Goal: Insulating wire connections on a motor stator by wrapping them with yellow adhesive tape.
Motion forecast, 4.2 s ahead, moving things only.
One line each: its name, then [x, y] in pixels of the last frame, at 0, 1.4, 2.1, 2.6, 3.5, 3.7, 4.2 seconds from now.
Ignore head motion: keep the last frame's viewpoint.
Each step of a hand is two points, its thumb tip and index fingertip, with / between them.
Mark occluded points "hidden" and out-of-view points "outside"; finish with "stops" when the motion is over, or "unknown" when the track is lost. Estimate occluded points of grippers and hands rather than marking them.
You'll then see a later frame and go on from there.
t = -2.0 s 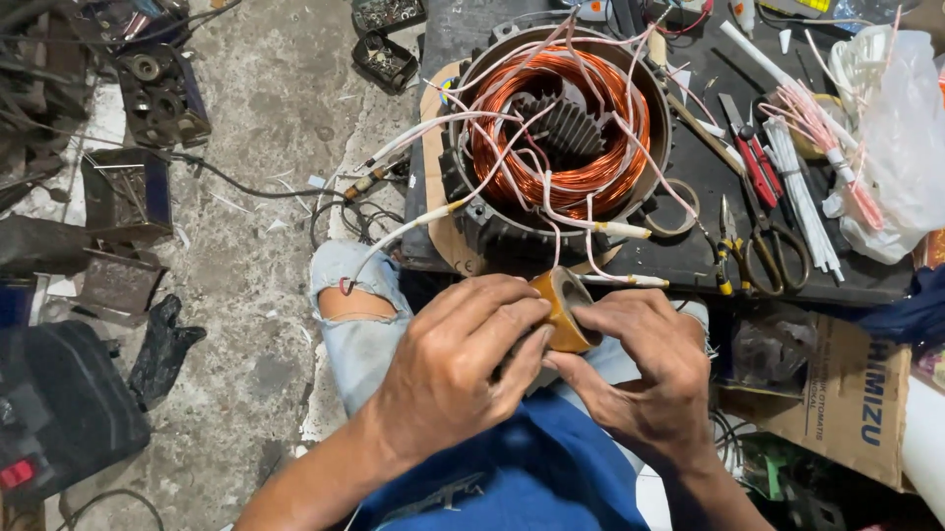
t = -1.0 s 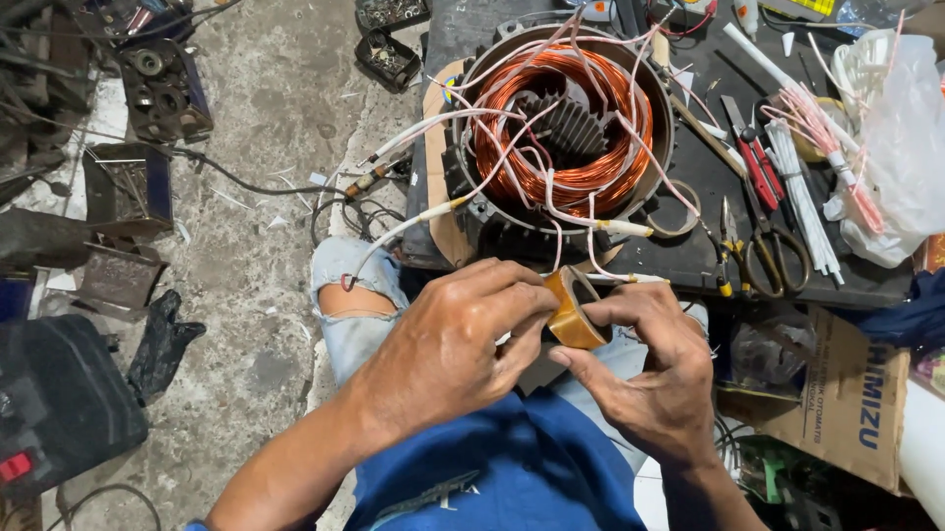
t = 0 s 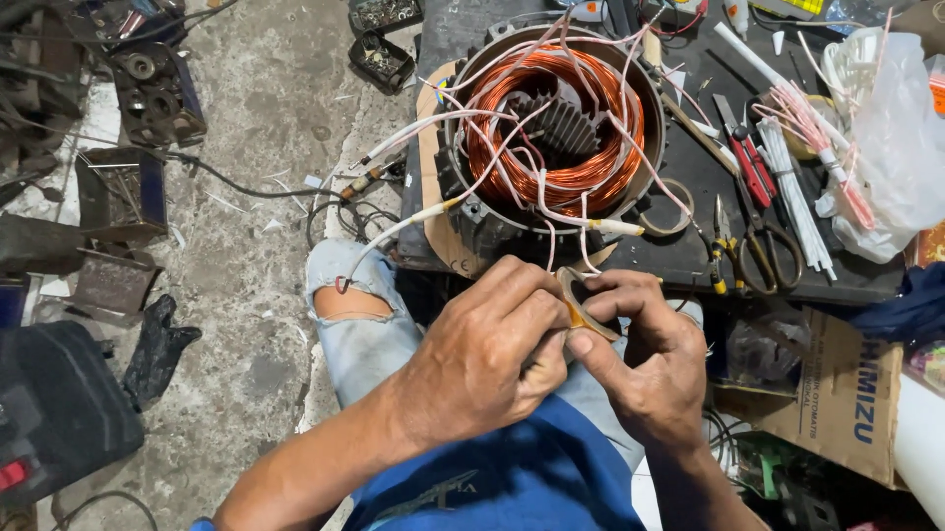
yellow tape roll: [582, 307] [601, 322] [566, 305] [554, 332] [543, 310] [556, 306] [513, 328]
left hand: [552, 323]/[553, 330] [536, 314]/[529, 345] [564, 357]/[547, 322] [566, 383]/[600, 314] [550, 367]/[559, 273] [563, 354]/[587, 314] [513, 340]/[517, 272]
right hand: [573, 334]/[586, 321] [606, 348]/[615, 330] [595, 361]/[616, 306] [604, 338]/[604, 345] [605, 409]/[632, 410] [643, 412]/[658, 395] [612, 494]/[600, 473]

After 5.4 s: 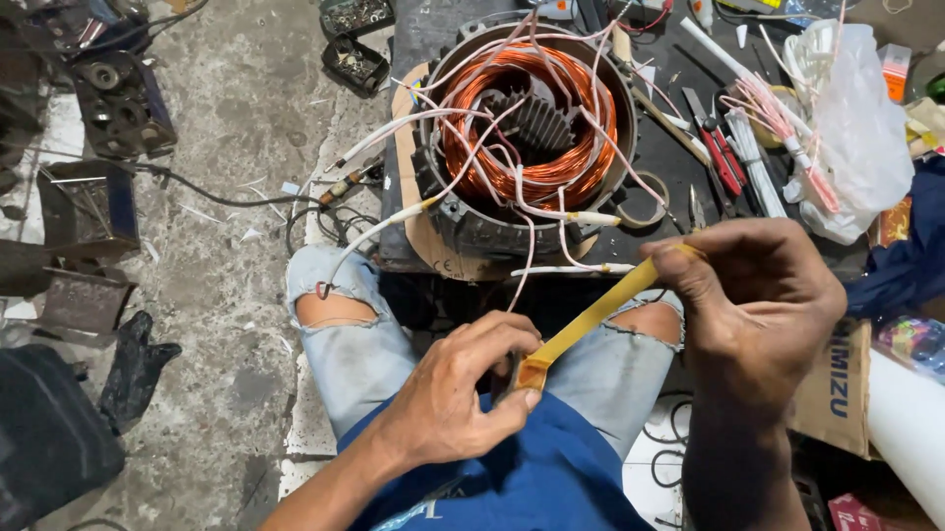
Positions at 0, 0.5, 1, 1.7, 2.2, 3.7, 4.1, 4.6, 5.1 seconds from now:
yellow tape roll: [520, 378] [549, 379] [569, 350] [527, 361] [558, 366] [579, 372] [557, 359] [552, 366] [547, 370]
large metal scissors: [723, 204] [723, 204] [723, 204] [723, 204] [723, 204] [742, 227] [800, 334] [647, 433] [635, 416]
left hand: [529, 395]/[534, 358] [552, 380]/[564, 389] [564, 377]/[577, 363] [546, 377]/[540, 349] [555, 395]/[554, 397] [554, 438]/[572, 369] [547, 433]/[560, 354] [542, 438]/[567, 356] [542, 439]/[564, 359]
right hand: [654, 244]/[694, 243] [715, 288]/[716, 279] [573, 354]/[564, 356] [619, 383]/[620, 371] [639, 321]/[646, 296] [750, 262]/[759, 237] [779, 344]/[798, 334] [659, 460]/[638, 414] [659, 437]/[652, 461]

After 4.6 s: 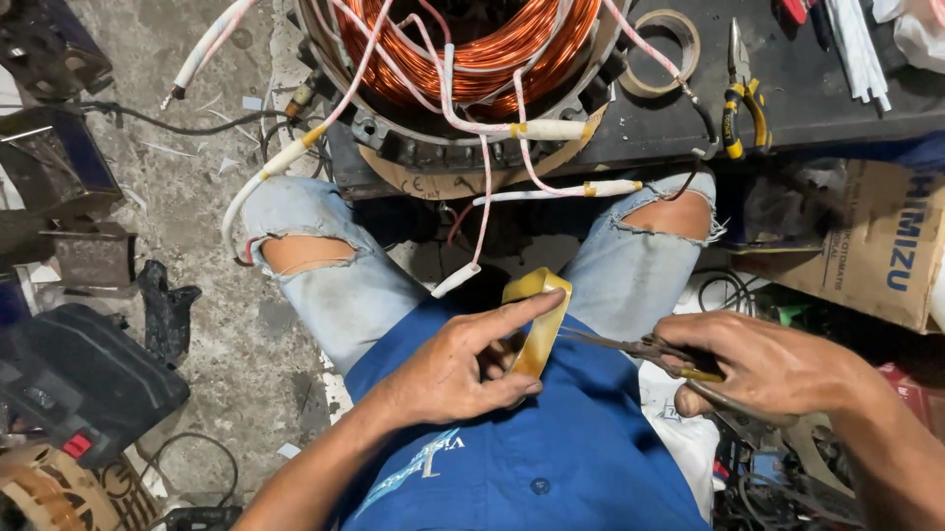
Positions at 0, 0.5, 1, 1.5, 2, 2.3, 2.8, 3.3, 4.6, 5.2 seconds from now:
yellow tape roll: [512, 361] [506, 374] [510, 382] [573, 345] [588, 312] [629, 192] [706, 82] [699, 69] stops
strip of yellow tape: hidden hidden [552, 302] [609, 271] [701, 254] outside [926, 229] outside outside [674, 79]
large metal scissors: [664, 357] [646, 363] [700, 358] [804, 73] stops
motor stator with copper windings: [465, 47] [465, 47] [465, 47] [465, 47] [465, 47] [465, 47] [465, 47] [465, 47] outside outside
left hand: [535, 390]/[560, 296] [534, 395]/[555, 302] [534, 393]/[557, 304] [583, 345]/[628, 269] [595, 360]/[680, 312] [602, 243]/[677, 214] [723, 131]/[750, 87] [564, 391]/[541, 388] [318, 64]/[286, 4] outside
right hand: [679, 383]/[657, 328] [673, 391]/[668, 397] [685, 383]/[692, 391] [823, 89]/[879, 56] [700, 256]/[679, 244] outside [907, 227]/[902, 228] [879, 1]/outside outside [657, 89]/[648, 82]

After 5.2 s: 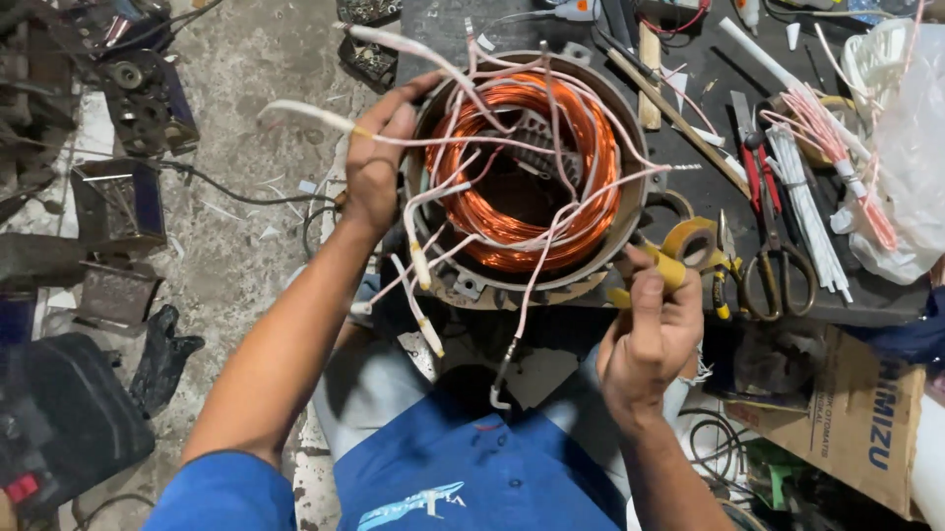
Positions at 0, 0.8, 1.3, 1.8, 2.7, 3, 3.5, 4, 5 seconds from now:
strip of yellow tape: [664, 271] [554, 340] [560, 424] [554, 429] [546, 453] [523, 450] [551, 409] [570, 369] [510, 360]
left hand: [413, 111]/[437, 75] [421, 380]/[453, 343] [524, 369]/[542, 363] [527, 357]/[530, 355] [507, 407]/[540, 418] [499, 391]/[530, 399] [475, 368]/[499, 336] [483, 351]/[504, 348] [464, 364]/[478, 382]
right hand: [652, 277]/[646, 268] [526, 372]/[523, 355] [525, 454]/[538, 449] [521, 458]/[532, 456] [513, 479]/[531, 476] [491, 477]/[507, 473] [527, 445]/[533, 427] [575, 418]/[568, 422] [565, 390]/[521, 347]

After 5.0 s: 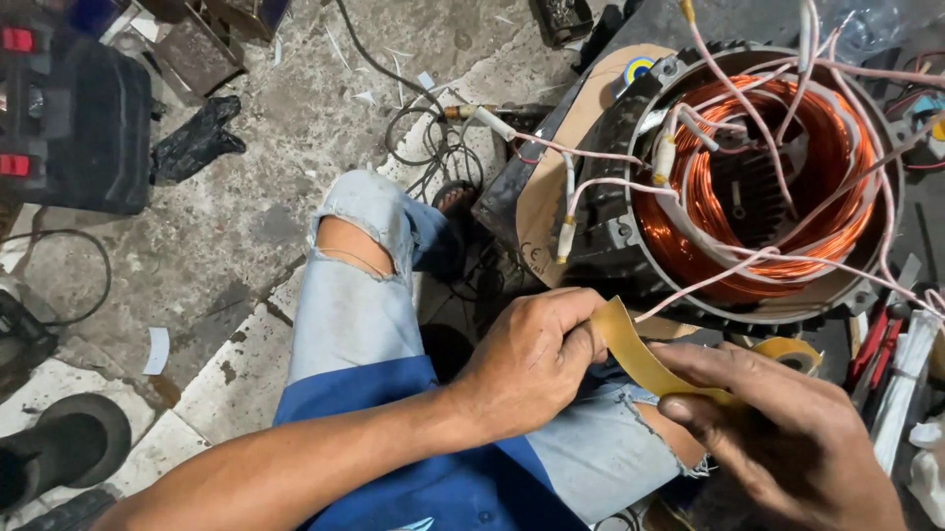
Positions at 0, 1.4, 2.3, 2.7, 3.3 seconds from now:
strip of yellow tape: [635, 354] [687, 364] [685, 369] [689, 363] [681, 342]
left hand: [586, 329]/[593, 354] [615, 338]/[623, 340] [634, 328]/[617, 350] [630, 325]/[609, 355] [631, 326]/[628, 347]
right hand: [678, 417]/[661, 349] [704, 403]/[700, 389] [695, 389]/[694, 370] [692, 382]/[698, 357] [689, 357]/[680, 329]

